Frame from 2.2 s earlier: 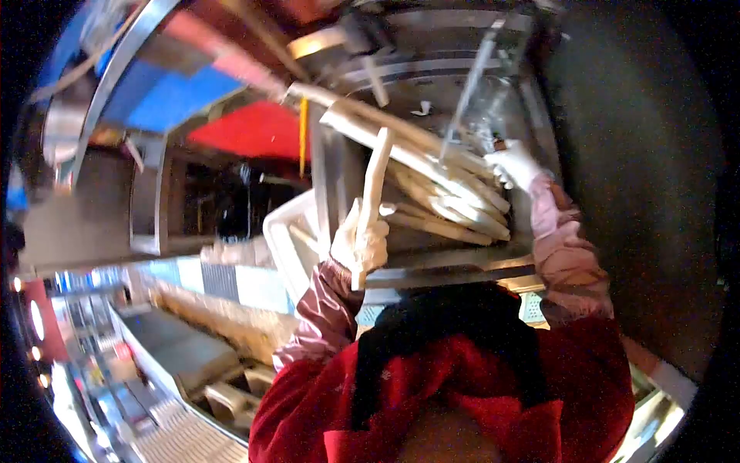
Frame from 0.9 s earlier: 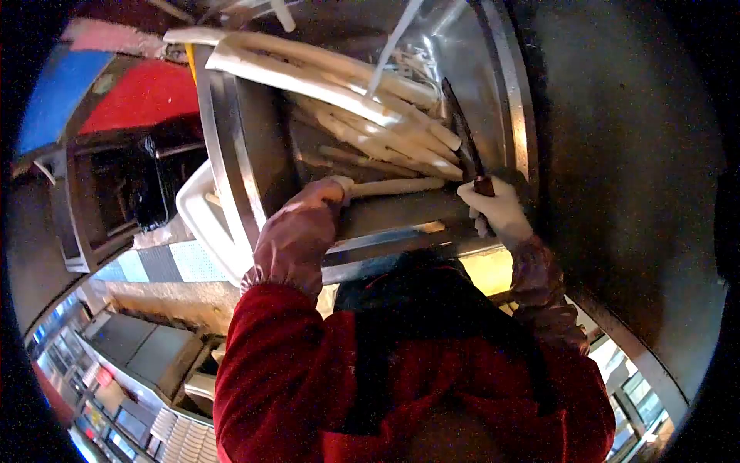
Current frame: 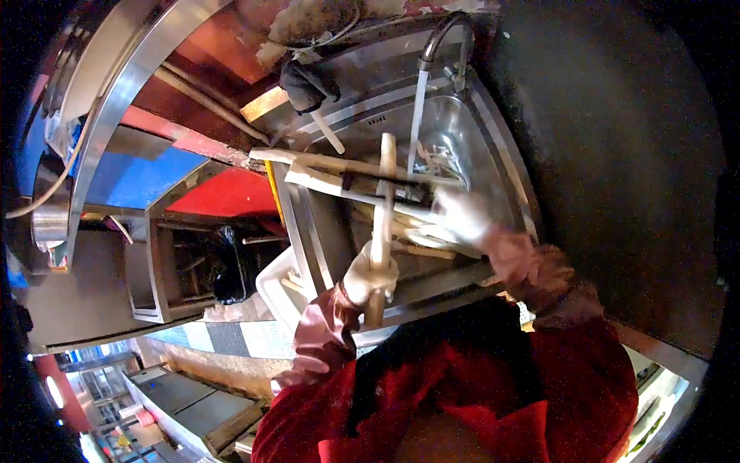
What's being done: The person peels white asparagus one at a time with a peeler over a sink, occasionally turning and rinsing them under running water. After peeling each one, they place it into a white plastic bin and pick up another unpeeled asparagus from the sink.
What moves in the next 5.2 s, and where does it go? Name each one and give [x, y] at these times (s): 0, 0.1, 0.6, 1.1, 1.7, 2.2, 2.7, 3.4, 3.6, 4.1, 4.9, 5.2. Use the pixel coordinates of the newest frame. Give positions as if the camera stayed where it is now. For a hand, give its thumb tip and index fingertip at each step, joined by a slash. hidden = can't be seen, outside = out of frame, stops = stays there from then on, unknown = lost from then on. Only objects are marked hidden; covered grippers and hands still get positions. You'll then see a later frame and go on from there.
black peeler: [391, 190] [424, 141] [425, 145] [422, 165] [421, 148] [416, 153] [382, 205] [427, 147] [382, 200] [437, 131] [438, 162] [416, 167]
white asparagus spear: [383, 229] [381, 234] [389, 234] [385, 232] [382, 237] [382, 240] [379, 242] [377, 244] [382, 243] [376, 257] [409, 192] [403, 211]
left hand: [397, 274]/[401, 250] [392, 289]/[395, 256] [393, 275]/[408, 256] [386, 266]/[394, 235] [364, 252]/[390, 251] [359, 250]/[389, 250] [363, 234]/[389, 246] [361, 236]/[371, 260] [367, 229]/[375, 248] [363, 240]/[401, 253] [423, 204]/[432, 194] [420, 240]/[422, 219]
right hand: [443, 216]/[444, 199] [456, 173]/[460, 165] [460, 180]/[459, 171] [450, 200]/[450, 188] [454, 186]/[458, 177] [451, 186]/[453, 176] [438, 223]/[428, 208] [448, 188]/[448, 173] [431, 219]/[434, 208] [437, 178]/[427, 167] [459, 211]/[462, 202] [463, 191]/[460, 184]

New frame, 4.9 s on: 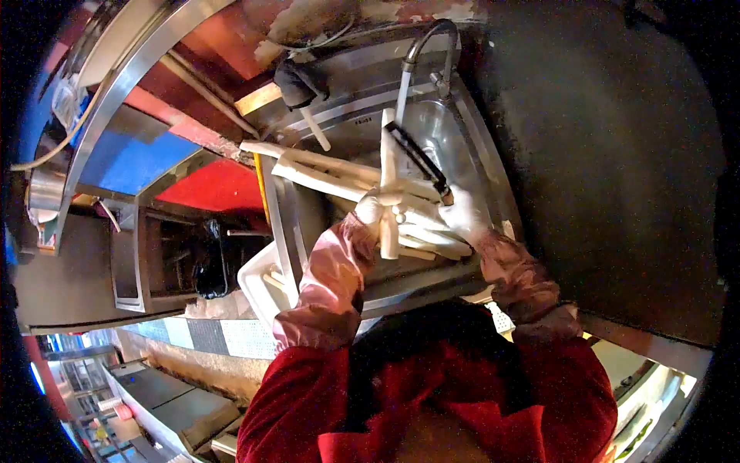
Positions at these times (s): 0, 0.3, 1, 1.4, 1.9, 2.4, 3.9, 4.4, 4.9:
black peeler: [419, 160] [398, 165] [382, 170] [358, 209] [357, 214] [407, 183] [374, 172] [373, 170] [396, 172]
white asparagus spear: [388, 185] [381, 200] [360, 221] [359, 222] [354, 225] [368, 230] [357, 210] [360, 218] [368, 220]
left hand: [401, 196]/[411, 188] [396, 227]/[399, 210] [342, 229]/[367, 234] [341, 225]/[367, 223] [342, 218]/[356, 230] [349, 236]/[376, 247] [343, 213]/[368, 226] [345, 223]/[374, 233] [365, 233]/[379, 226]
right hand: [437, 207]/[440, 199] [441, 188]/[439, 182] [421, 194]/[420, 184] [413, 217]/[406, 198] [409, 224]/[412, 214] [400, 154]/[390, 159] [416, 205]/[420, 186] [426, 190]/[429, 180] [430, 200]/[431, 191]

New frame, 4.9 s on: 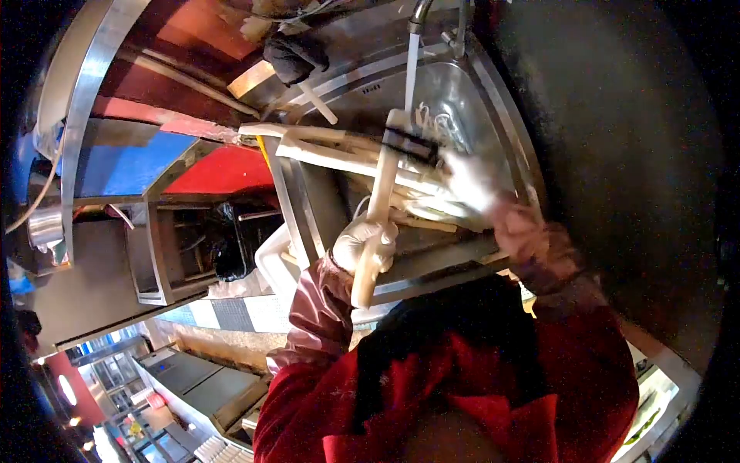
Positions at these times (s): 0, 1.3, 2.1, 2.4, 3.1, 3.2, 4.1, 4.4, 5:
black peeler: [410, 146] [419, 169] [472, 178] [477, 169] [482, 149] [480, 145] [439, 125] [412, 131] [423, 118]
white asparagus spear: [379, 208] [287, 306] hidden hidden hidden hidden hidden hidden hidden
white asparagus spear: hidden [390, 241] [425, 225] [406, 241] [399, 98] [402, 107] [366, 167] [373, 177] [391, 189]
left hand: [377, 225]/[393, 214] [290, 309]/[304, 310] [402, 225]/[401, 222] [395, 243]/[395, 247] [398, 99]/[416, 96] [406, 107]/[424, 105] [366, 173]/[383, 171] [369, 186]/[387, 179] [389, 221]/[388, 225]
right hand: [449, 176]/[450, 166] [438, 211]/[444, 206] [473, 225]/[481, 226] [479, 215]/[486, 214] [479, 203]/[485, 206] [480, 197]/[486, 200] [453, 181]/[460, 175] [442, 181]/[449, 172] [416, 150]/[408, 151]

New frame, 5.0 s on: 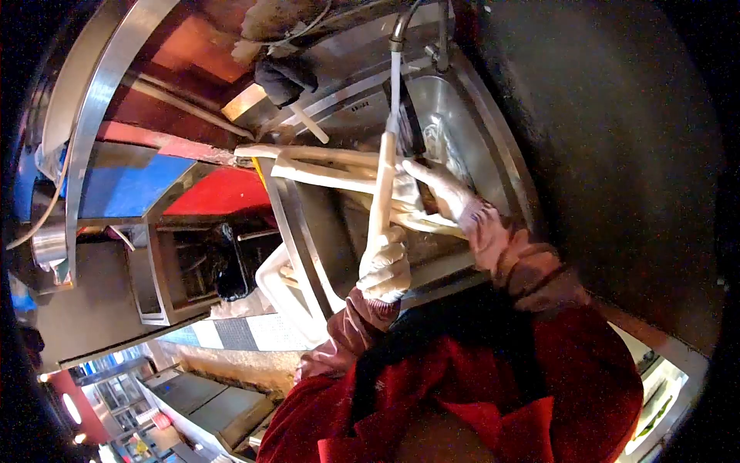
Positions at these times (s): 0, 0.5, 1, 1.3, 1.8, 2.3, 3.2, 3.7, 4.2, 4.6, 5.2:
black peeler: [409, 133] [396, 137] [402, 159] [403, 137] [403, 137] [411, 151] [473, 184] [476, 182] [384, 179] [382, 169] [416, 103]
white asparagus spear: [382, 203] [382, 202] [369, 201] [372, 200] [369, 205] [271, 283] hidden hidden hidden hidden hidden
white asparagus spear: hidden hidden hidden hidden hidden hidden [375, 212] [393, 238] [381, 178] [372, 201] [396, 205]
left hand: [381, 233]/[380, 237] [370, 215]/[391, 214] [352, 211]/[378, 221] [358, 209]/[380, 218] [351, 214]/[371, 219] [275, 296]/[292, 279] [379, 220]/[374, 212] [384, 270]/[384, 267] [396, 206]/[403, 194] [363, 199]/[394, 193] [373, 213]/[417, 210]
right hand: [404, 164]/[396, 165] [431, 188]/[434, 176] [438, 191]/[438, 178] [447, 171]/[447, 163] [439, 167]/[440, 157] [427, 190]/[432, 192] [468, 226]/[471, 230] [470, 227]/[473, 229] [434, 206]/[439, 188] [430, 197]/[432, 178] [412, 154]/[412, 157]

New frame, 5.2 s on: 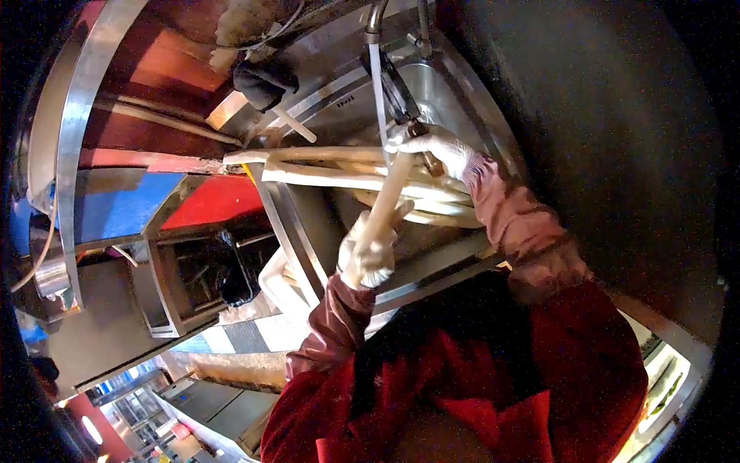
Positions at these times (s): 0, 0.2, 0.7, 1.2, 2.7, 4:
black peeler: [399, 95] [417, 114] [419, 107] [387, 124] [366, 166] [403, 111]
white asparagus spear: [386, 203] [359, 187] [378, 128] [372, 192] [368, 191] [364, 201]
left hand: [363, 213]/[408, 206] [326, 170]/[360, 157] [402, 143]/[402, 137] [387, 222]/[378, 201] [379, 207]/[394, 203] [357, 212]/[382, 208]
right hand: [399, 148]/[400, 151] [412, 157]/[412, 160] [432, 154]/[434, 149] [432, 153]/[435, 140] [425, 176]/[427, 164] [436, 135]/[439, 125]

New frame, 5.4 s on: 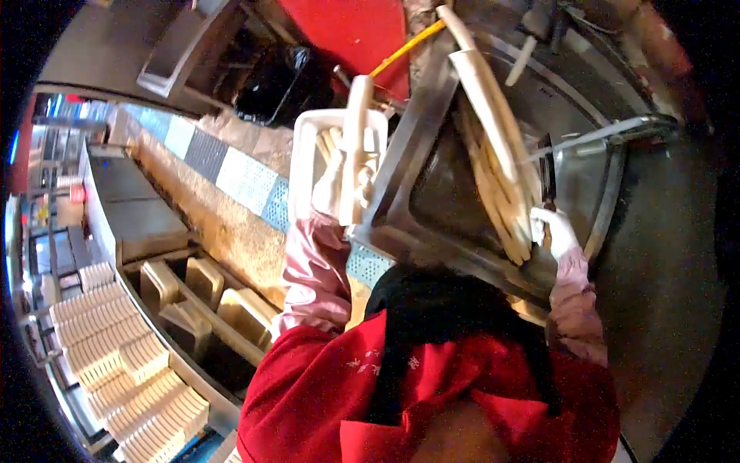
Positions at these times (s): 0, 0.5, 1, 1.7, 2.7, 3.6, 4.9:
black peeler: [548, 179] [537, 202] [570, 217] [599, 259] [585, 213] [543, 158] [558, 154]
white asparagus spear: [354, 150] [315, 177] hidden hidden hidden hidden hidden
white asparagus spear: hidden hidden [495, 204] [506, 228] [522, 215] [545, 199] [543, 194]
left hand: [337, 153]/[367, 155] [330, 197]/[325, 197] [476, 176]/[480, 172] [519, 185]/[517, 191] [555, 228]/[548, 207] [554, 171]/[570, 198] [560, 190]/[555, 194]
right hand: [535, 210]/[535, 217] [521, 236]/[520, 243] [546, 257]/[548, 262] [580, 271]/[579, 272] [556, 269]/[552, 263] [554, 214]/[565, 205] [569, 215]/[579, 198]

